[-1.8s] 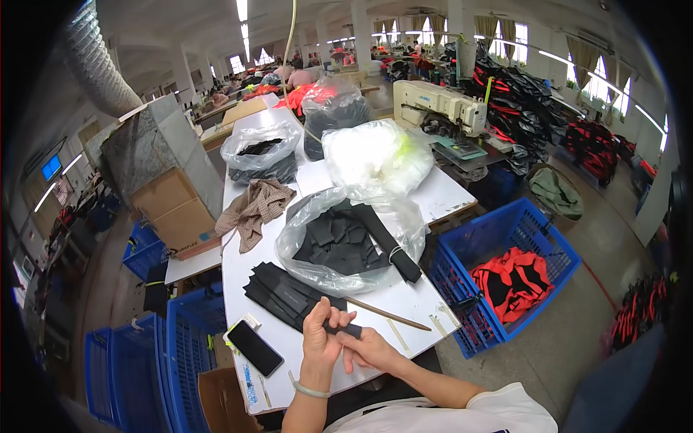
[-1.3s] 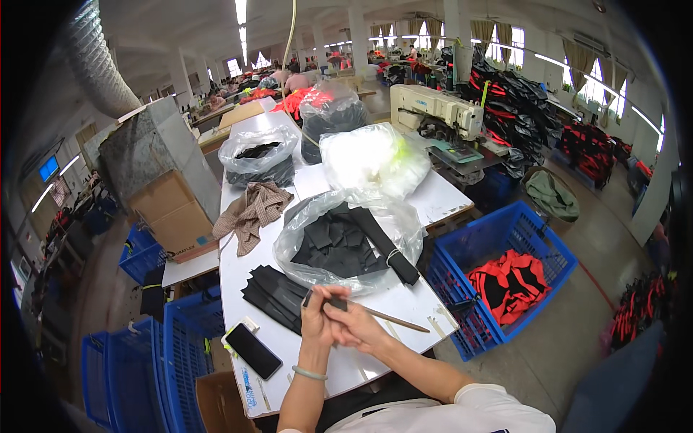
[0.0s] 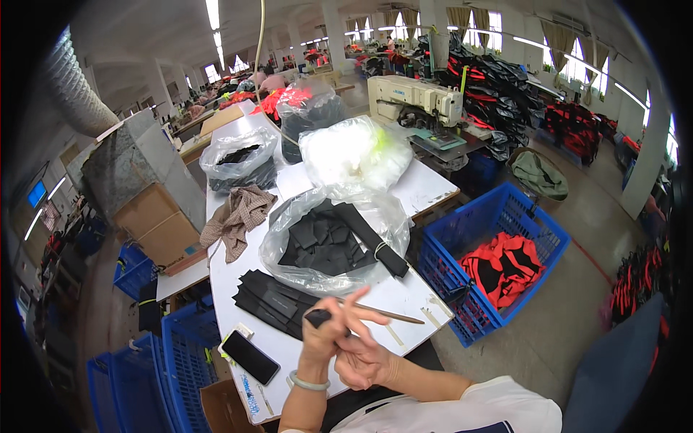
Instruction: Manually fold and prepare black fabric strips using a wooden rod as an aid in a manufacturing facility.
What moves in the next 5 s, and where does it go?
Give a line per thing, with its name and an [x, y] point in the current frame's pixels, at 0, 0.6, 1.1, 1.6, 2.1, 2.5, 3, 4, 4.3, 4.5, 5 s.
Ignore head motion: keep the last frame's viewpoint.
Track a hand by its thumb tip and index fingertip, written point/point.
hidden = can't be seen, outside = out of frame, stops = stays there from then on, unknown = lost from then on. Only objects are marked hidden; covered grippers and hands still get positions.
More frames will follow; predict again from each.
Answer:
wooden rod: [384, 314] [384, 314] [384, 314] [384, 314] [384, 314] [384, 314] [384, 314] [371, 346] [358, 343] [362, 340] [336, 322]
short black fabric sleeve: [323, 319] [333, 319] [327, 333] [335, 333] [341, 333] [345, 334] [338, 324] [291, 322] [292, 321] [309, 320] [293, 302]
left hand: [336, 317]/[339, 324] [302, 295]/[323, 310] [304, 312]/[325, 326] [330, 317]/[347, 326] [338, 313]/[342, 329] [348, 317]/[344, 330] [338, 307]/[340, 323] [275, 305]/[287, 317] [279, 301]/[290, 319] [303, 298]/[310, 319] [317, 290]/[322, 314]
right hand: [335, 342]/[361, 378] [350, 319]/[356, 360] [343, 333]/[348, 349] [338, 341]/[337, 342] [359, 350]/[350, 340] [359, 345]/[349, 337] [345, 338]/[341, 333] [432, 359]/[421, 347] [424, 359]/[412, 347] [415, 360]/[404, 345] [392, 348]/[382, 336]

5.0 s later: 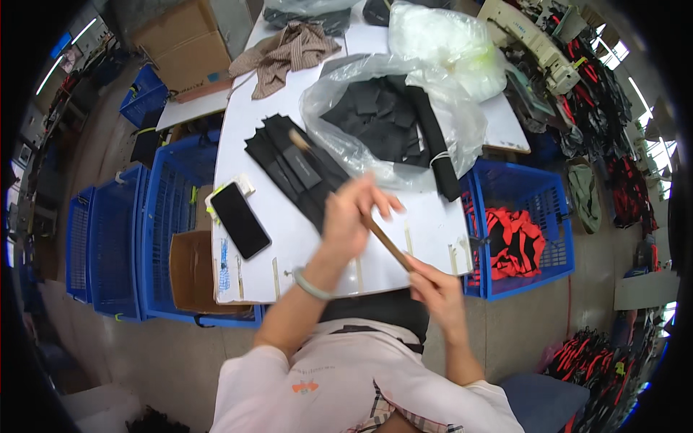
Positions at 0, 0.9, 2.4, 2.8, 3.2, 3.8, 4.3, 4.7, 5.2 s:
wooden rod: [366, 220] [374, 218] [417, 217] stops
short black fabric sleeve: [330, 176] [352, 178] [389, 231] [375, 207] [393, 216] [401, 204] [408, 193] [370, 236] [371, 236]
long black fabric strip: hidden hidden hidden hidden [424, 129] [457, 122] [454, 202] [413, 266] [405, 254]
left hand: [368, 174]/[361, 208] [334, 173]/[370, 200] [371, 222]/[367, 211] [380, 192]/[397, 199] [406, 205]/[417, 208] [430, 179]/[441, 157] [420, 176]/[428, 182] [390, 236]/[390, 241] [393, 234]/[393, 240]
right hand: [411, 280]/[406, 260] [406, 278]/[389, 270] [409, 232]/[414, 238] [446, 178]/[443, 182] [433, 134]/[438, 129] [464, 122]/[470, 112] [467, 217]/[470, 209] [427, 237]/[424, 236] [395, 258]/[408, 246]

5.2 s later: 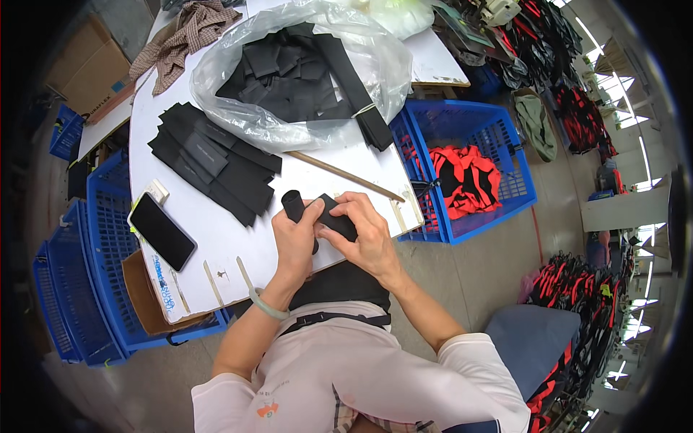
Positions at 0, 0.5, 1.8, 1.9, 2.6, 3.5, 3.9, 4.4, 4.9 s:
short black fabric sleeve: [296, 211] [293, 217] [284, 219] [281, 218] [286, 196] [342, 233] [357, 226] [366, 239] [355, 212]
long black fabric strip: [340, 223] [367, 229] [325, 257] [324, 259] [310, 239] [348, 222] [368, 197] [365, 239] [355, 212]
left hand: [320, 203]/[322, 209] [297, 190]/[301, 200] [269, 179]/[276, 191] [267, 179]/[274, 191] [308, 174]/[302, 193] [370, 229]/[351, 228] [375, 227]/[366, 234] [385, 226]/[384, 252] [359, 216]/[370, 228]
right hand: [329, 230]/[340, 214] [352, 232]/[359, 221] [308, 269]/[315, 237] [307, 275]/[314, 238] [308, 251]/[306, 224] [357, 240]/[363, 222] [408, 195]/[406, 154] [373, 144]/[375, 163] [351, 167]/[381, 180]

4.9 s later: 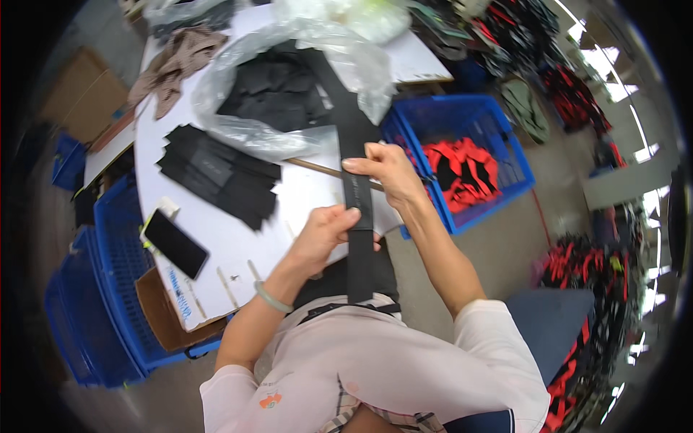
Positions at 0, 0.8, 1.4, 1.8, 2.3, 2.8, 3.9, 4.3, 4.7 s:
short black fabric sleeve: [358, 201] [212, 160] [212, 160] hidden hidden hidden hidden hidden hidden
long black fabric strip: [358, 201] [220, 166] [220, 166] hidden hidden hidden hidden hidden hidden
short black fabric sleeve: hidden hidden [304, 111] [314, 149] [340, 167] [338, 177] [341, 178] [315, 203] [332, 196]
left hand: [363, 208]/[374, 218] [215, 179]/[200, 178] [271, 153]/[272, 149] [310, 154]/[313, 162] [339, 174]/[342, 176] [344, 176]/[347, 172] [332, 190]/[335, 188] [308, 201]/[310, 196] [329, 192]/[334, 198]
right hand: [353, 165]/[381, 174] [352, 146]/[347, 150] [307, 120]/[318, 119] [349, 187]/[347, 149] [371, 180]/[375, 169] [380, 179]/[376, 168] [352, 189]/[355, 182] [321, 201]/[321, 205] [327, 175]/[335, 199]

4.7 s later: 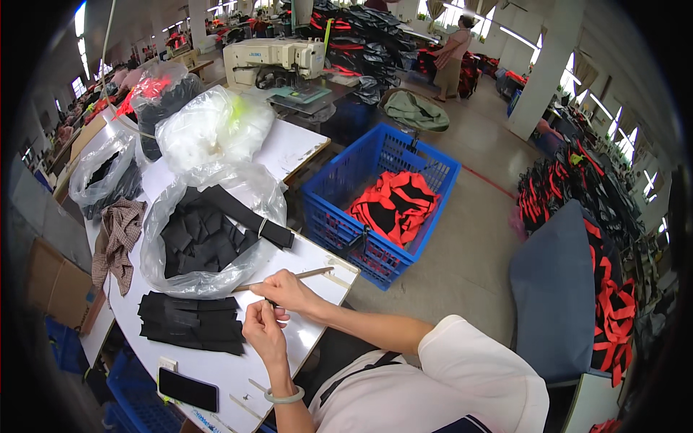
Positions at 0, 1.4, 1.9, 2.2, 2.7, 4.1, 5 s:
short black fabric sleeve: [271, 304] [223, 291] [247, 297] [256, 286] [261, 285] [262, 291] [293, 297]
left hand: [267, 303]/[274, 305] [231, 300]/[240, 304] [255, 301]/[262, 310] [255, 291]/[262, 301] [254, 285]/[261, 294] [263, 293]/[267, 301] [287, 298]/[286, 290]
right hand: [257, 291]/[275, 306] [248, 288]/[242, 275] [273, 305]/[266, 286] [269, 294]/[266, 278] [274, 288]/[264, 274] [279, 302]/[264, 283] [298, 297]/[288, 284]

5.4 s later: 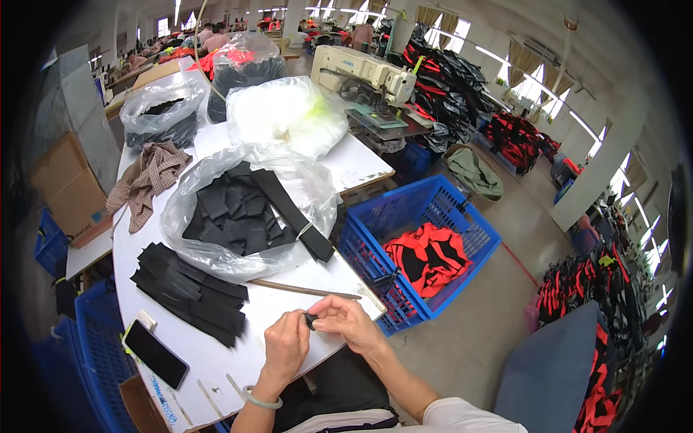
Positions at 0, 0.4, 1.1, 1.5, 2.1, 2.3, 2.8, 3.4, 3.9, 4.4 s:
short black fabric sleeve: [310, 320] [287, 316] [300, 297] [306, 313] [304, 319] [309, 327] [313, 323] [293, 326] [311, 328] [305, 325]
left hand: [302, 320]/[303, 317] [289, 323]/[286, 325] [289, 312]/[298, 305] [294, 322]/[299, 316] [290, 327]/[294, 315] [287, 330]/[295, 318] [291, 310]/[307, 298] [308, 319]/[319, 324] [292, 296]/[306, 311] [287, 297]/[298, 316]
right hand: [315, 326]/[312, 313] [299, 317]/[301, 310] [319, 294]/[318, 279] [322, 305]/[328, 295] [327, 319]/[324, 317] [324, 329]/[316, 326] [321, 333]/[317, 352] [309, 335]/[299, 358] [311, 339]/[315, 346] [310, 333]/[310, 334]

